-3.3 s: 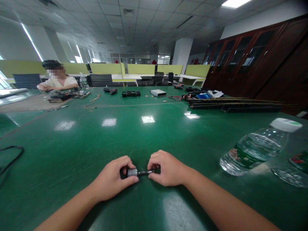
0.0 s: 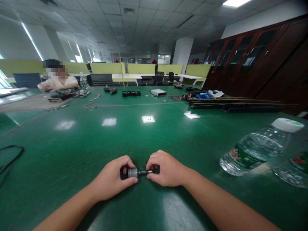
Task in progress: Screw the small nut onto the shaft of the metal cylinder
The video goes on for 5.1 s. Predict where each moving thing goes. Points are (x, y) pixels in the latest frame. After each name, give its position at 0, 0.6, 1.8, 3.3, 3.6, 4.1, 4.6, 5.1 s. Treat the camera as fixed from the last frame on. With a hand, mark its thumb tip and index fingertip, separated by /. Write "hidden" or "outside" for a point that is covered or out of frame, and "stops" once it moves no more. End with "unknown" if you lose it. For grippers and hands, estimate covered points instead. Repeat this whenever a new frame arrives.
right hand: (149, 177)/(149, 174) (157, 172)/(155, 171) (143, 178)/(141, 175) (153, 173)/(152, 172) (157, 169)/(155, 168) (143, 177)/(141, 172) (143, 177)/(141, 174) (144, 181)/(141, 175)

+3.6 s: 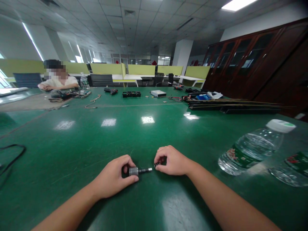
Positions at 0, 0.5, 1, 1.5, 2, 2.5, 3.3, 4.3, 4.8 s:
small black nut with coil spring: (159, 164) (152, 168) (152, 168) (152, 170) (151, 170) (152, 169) (155, 169) (152, 168) (152, 169)
right hand: (157, 168)/(156, 166) (144, 175)/(142, 169) (144, 175)/(142, 171) (145, 178)/(142, 173) (145, 175)/(141, 171) (147, 175)/(143, 172) (150, 176)/(149, 172) (146, 175)/(143, 170) (145, 175)/(142, 172)

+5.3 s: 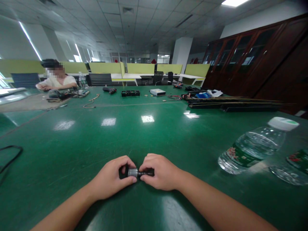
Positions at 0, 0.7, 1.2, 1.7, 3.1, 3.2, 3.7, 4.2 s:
small black nut with coil spring: (149, 172) (150, 172) (153, 170) (158, 164) (150, 169) (150, 171) stops
right hand: (142, 178)/(140, 175) (144, 179)/(142, 176) (147, 177)/(147, 174) (156, 169)/(154, 168) (141, 176)/(138, 173) (141, 178)/(138, 173) (140, 177)/(137, 174) (144, 178)/(141, 175)

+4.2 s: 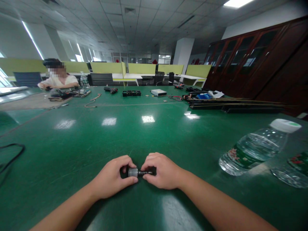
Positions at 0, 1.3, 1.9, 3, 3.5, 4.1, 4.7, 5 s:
small black nut with coil spring: (151, 171) (156, 169) (156, 168) (150, 172) (151, 172) (153, 172) (157, 168) (160, 167)
right hand: (145, 177)/(142, 174) (151, 176)/(150, 173) (151, 176)/(149, 172) (143, 180)/(140, 175) (145, 178)/(143, 175) (147, 180)/(147, 175) (155, 175)/(154, 172) (159, 172)/(157, 171)

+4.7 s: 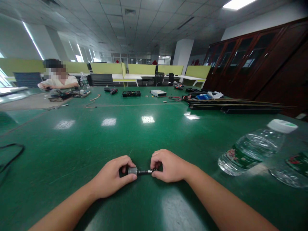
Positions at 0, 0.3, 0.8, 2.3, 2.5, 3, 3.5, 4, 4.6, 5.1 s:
small black nut with coil spring: (156, 168) (159, 167) (152, 170) (148, 172) (149, 172) (151, 171) (152, 171) (153, 171) (154, 169) (156, 166)
right hand: (154, 174)/(153, 172) (158, 172)/(156, 171) (147, 177)/(145, 173) (142, 177)/(139, 174) (144, 177)/(140, 174) (144, 178)/(143, 174) (145, 178)/(144, 175) (148, 177)/(148, 174) (150, 175)/(150, 173) (155, 171)/(154, 169)

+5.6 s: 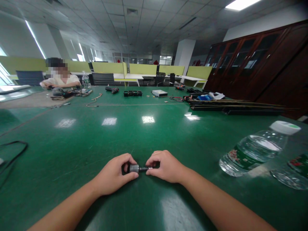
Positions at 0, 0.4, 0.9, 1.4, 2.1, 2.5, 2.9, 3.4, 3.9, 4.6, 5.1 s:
right hand: (148, 173)/(146, 169) (145, 172)/(143, 169) (144, 174)/(142, 172) (145, 175)/(143, 173) (148, 176)/(144, 173) (149, 176)/(146, 174) (151, 177)/(149, 174) (154, 176)/(151, 173) (160, 173)/(156, 171) (141, 176)/(141, 170) (143, 175)/(141, 171)

